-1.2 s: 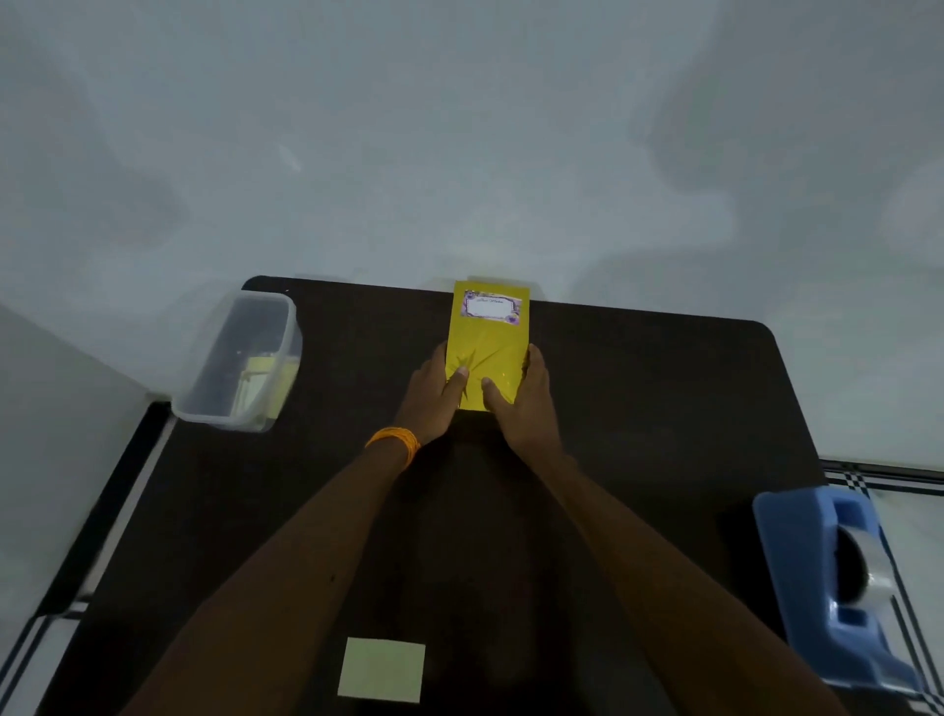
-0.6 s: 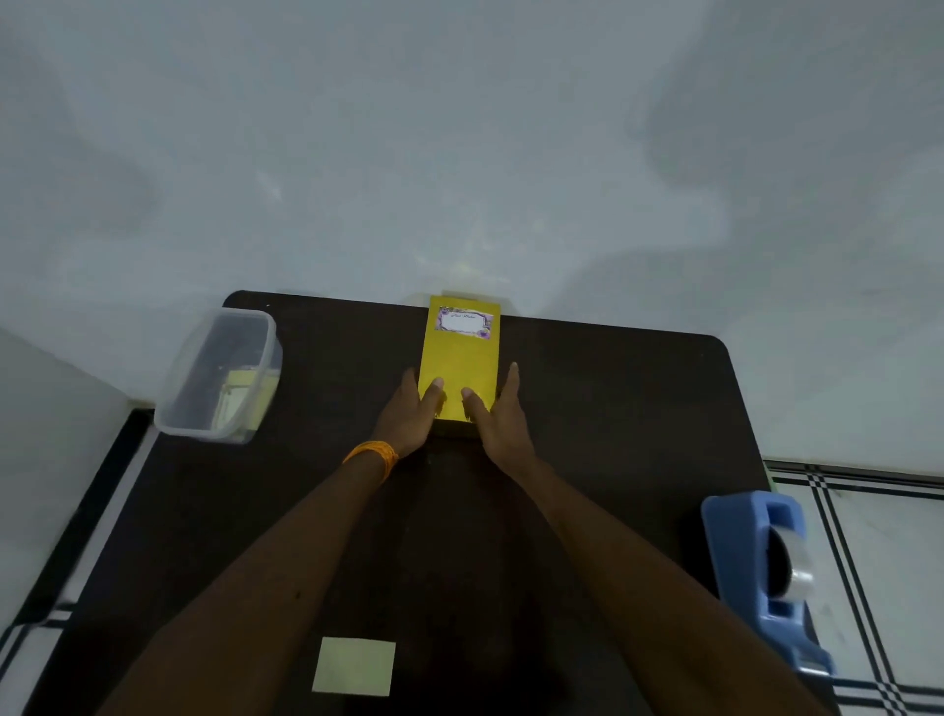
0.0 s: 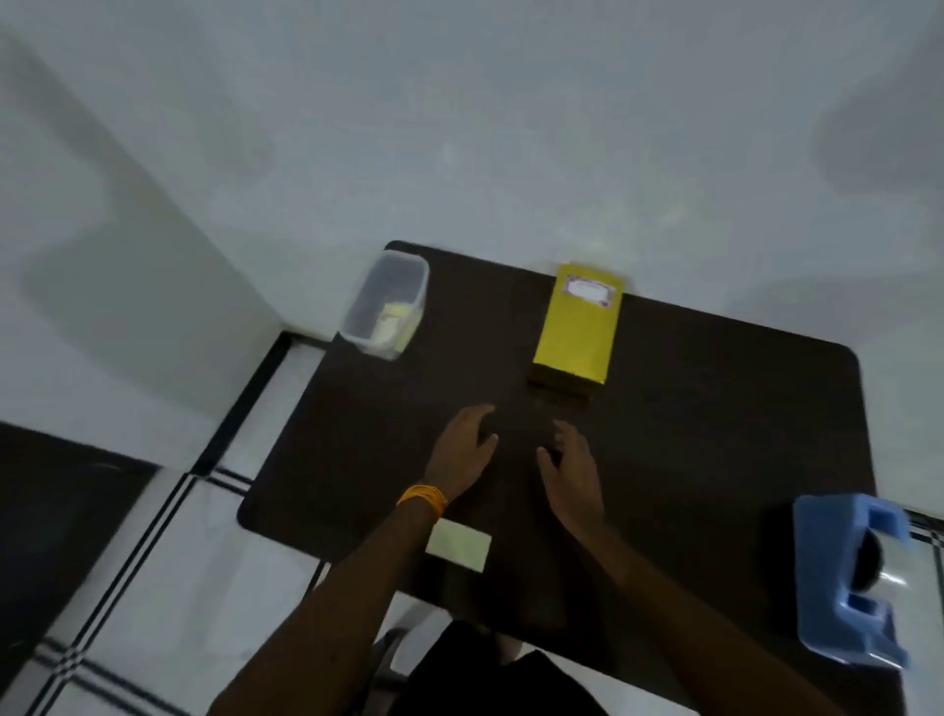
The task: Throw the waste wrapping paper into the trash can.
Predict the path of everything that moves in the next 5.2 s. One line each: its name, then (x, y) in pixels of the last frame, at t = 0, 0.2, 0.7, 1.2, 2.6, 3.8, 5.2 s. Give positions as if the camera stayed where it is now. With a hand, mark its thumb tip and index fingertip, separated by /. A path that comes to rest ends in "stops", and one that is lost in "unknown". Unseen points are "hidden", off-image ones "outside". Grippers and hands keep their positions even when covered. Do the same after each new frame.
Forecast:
pale yellow paper scrap: (459, 545) (459, 545) (459, 542) (499, 499) (897, 466) outside (831, 510)
left hand: (493, 436)/(490, 405) (449, 494)/(455, 464) (447, 534)/(452, 516) (493, 501)/(495, 498) (886, 468)/(905, 462) outside (823, 519)/(810, 488)
right hand: (540, 448)/(557, 422) (499, 494)/(503, 468) (474, 548)/(471, 519) (512, 502)/(497, 496) (901, 464)/(891, 462) outside (834, 517)/(836, 511)

